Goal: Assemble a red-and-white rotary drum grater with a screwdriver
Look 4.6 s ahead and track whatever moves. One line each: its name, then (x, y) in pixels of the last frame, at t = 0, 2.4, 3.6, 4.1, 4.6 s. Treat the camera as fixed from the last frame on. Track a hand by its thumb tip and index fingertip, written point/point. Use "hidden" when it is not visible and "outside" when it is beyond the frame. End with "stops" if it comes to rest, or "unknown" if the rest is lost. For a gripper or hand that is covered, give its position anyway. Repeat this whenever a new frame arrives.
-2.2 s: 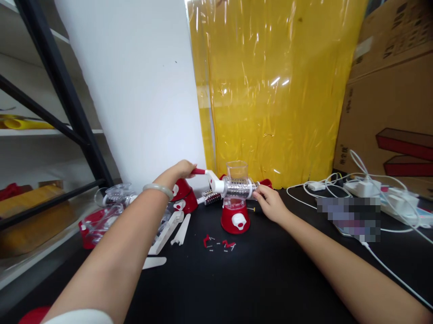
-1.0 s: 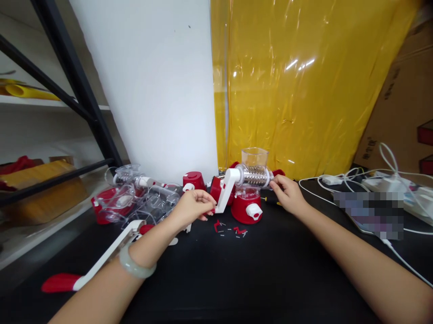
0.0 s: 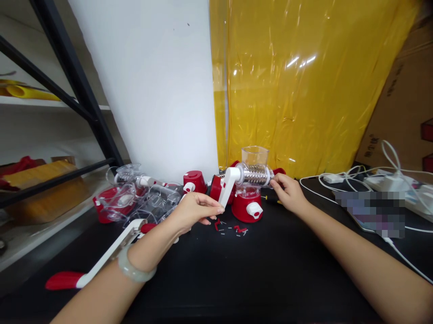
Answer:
red grater base with white knob: (218, 188) (210, 188) (189, 164) stops
left hand: (223, 211)/(220, 211) (217, 195)/(225, 163) (203, 168)/(181, 157) (199, 171)/(180, 157) (197, 164)/(179, 154)

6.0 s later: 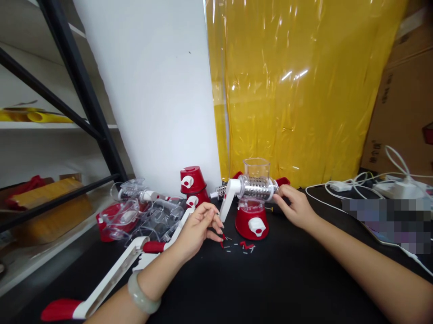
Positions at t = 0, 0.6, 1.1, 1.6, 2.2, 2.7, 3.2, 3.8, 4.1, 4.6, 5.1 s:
red food pusher: (283, 183) (282, 182) (299, 171) (264, 141) (253, 153) (251, 170) (252, 171) (254, 173) (256, 174) stops
left hand: (217, 210)/(215, 214) (213, 215)/(210, 221) (209, 216)/(206, 221) (214, 214)/(212, 220) (210, 210)/(213, 218) (208, 207)/(213, 216) (209, 208)/(213, 216) (211, 230)/(214, 230) (209, 156)/(211, 159) (213, 178)/(211, 171) (215, 234)/(214, 237)
right hand: (276, 196)/(282, 203) (279, 181)/(279, 176) (290, 177)/(299, 178) (252, 150)/(270, 147) (245, 164)/(246, 144) (241, 175)/(238, 163) (234, 171)/(235, 164) (234, 173)/(237, 164) (232, 163)/(238, 165) (232, 159)/(240, 166) (232, 160)/(241, 164)

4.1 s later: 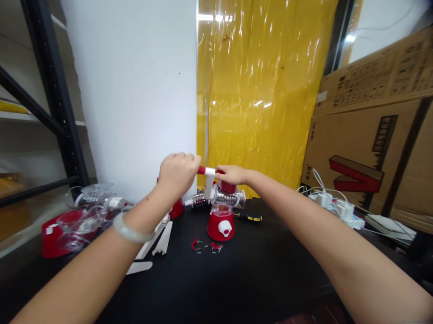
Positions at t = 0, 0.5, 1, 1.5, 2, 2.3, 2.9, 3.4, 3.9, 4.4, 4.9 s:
red-and-white rotary drum grater: (223, 209) (223, 210) (225, 209) (223, 209) (223, 210) (223, 210) (221, 211) (223, 209) (224, 207) (222, 208) (237, 195)
red food pusher: (228, 185) (229, 186) (229, 185) (229, 184) (228, 186) (229, 185) (229, 185) (230, 183) (231, 179) (230, 180) (248, 167)
left hand: (192, 168)/(193, 171) (190, 187)/(189, 181) (190, 238)/(188, 241) (198, 160)/(198, 164) (198, 209)/(199, 204) (195, 238)/(197, 225) (187, 232)/(186, 216) (188, 228)/(187, 223) (188, 228)/(190, 223) (188, 228)/(189, 224) (190, 224)/(190, 206)
right hand: (210, 175)/(215, 177) (210, 172)/(216, 178) (210, 172)/(217, 177) (213, 166)/(214, 173) (210, 172)/(215, 176) (213, 185)/(216, 175) (218, 182)/(216, 175) (219, 181)/(216, 175) (242, 165)/(242, 156) (238, 184)/(234, 185) (258, 171)/(251, 175)

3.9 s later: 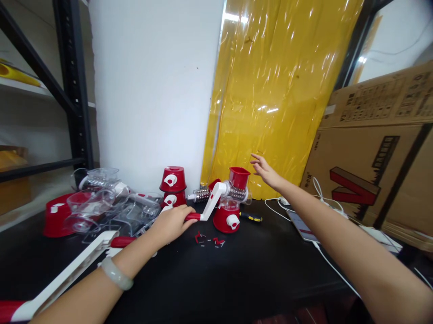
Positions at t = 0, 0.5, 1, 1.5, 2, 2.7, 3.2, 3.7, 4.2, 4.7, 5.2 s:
red-and-white rotary drum grater: (229, 203) (228, 203) (244, 193) (262, 193) (278, 194) (265, 190) stops
red food pusher: (239, 177) (238, 177) (257, 167) (274, 172) (288, 176) (271, 172) stops
left hand: (194, 219)/(195, 215) (194, 219)/(194, 216) (197, 216)/(196, 198) (192, 214)/(192, 217) (193, 216)/(191, 219) (192, 212)/(188, 219) (191, 213)/(187, 219) (191, 216)/(187, 222) (193, 228)/(196, 225) (209, 243)/(203, 243) (199, 236)/(208, 220)
right hand: (252, 165)/(250, 156) (245, 183)/(239, 183) (266, 172)/(258, 175) unknown

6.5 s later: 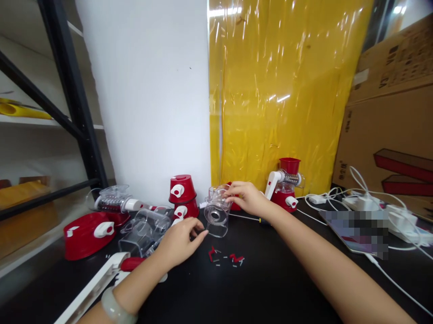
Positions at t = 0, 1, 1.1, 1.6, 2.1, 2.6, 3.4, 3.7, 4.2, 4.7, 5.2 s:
small clear plastic mounting plate: (153, 221) (153, 221) (153, 221) (154, 220) (171, 209) (192, 196) (210, 197) (210, 199) stops
left hand: (206, 231)/(203, 232) (204, 226)/(199, 215) (196, 221)/(192, 217) (158, 239)/(157, 236) (171, 209)/(168, 211) (182, 207)/(183, 207) (193, 215)/(192, 205) (195, 217)/(194, 207) stops
right hand: (224, 199)/(222, 201) (222, 210)/(218, 199) (219, 212)/(218, 200) (217, 213)/(218, 201) (219, 211)/(219, 198) (193, 184)/(190, 179) (210, 206)/(202, 185) (211, 209)/(200, 190) (212, 211)/(200, 192) (205, 208)/(193, 200) (205, 192)/(197, 190)

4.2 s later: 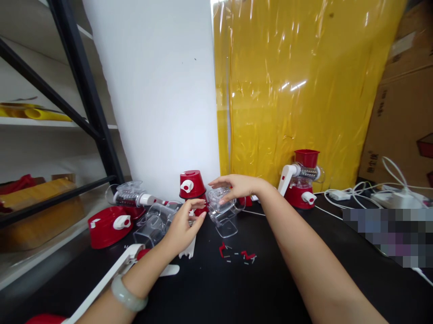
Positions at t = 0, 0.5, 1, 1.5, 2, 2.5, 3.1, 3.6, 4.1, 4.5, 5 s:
left hand: (204, 213)/(204, 203) (204, 214)/(205, 204) (204, 214)/(205, 204) (204, 213)/(205, 204) (204, 215)/(206, 206) (211, 216)/(205, 192) (234, 255)/(240, 257) (235, 253)/(241, 253) (233, 252)/(249, 242) stops
right hand: (221, 206)/(208, 187) (213, 203)/(201, 195) (213, 187)/(204, 185) (215, 182)/(217, 191) (213, 185)/(218, 195) (215, 177)/(211, 179) (280, 219)/(277, 212) (283, 221)/(281, 217) (282, 215)/(280, 212) stops

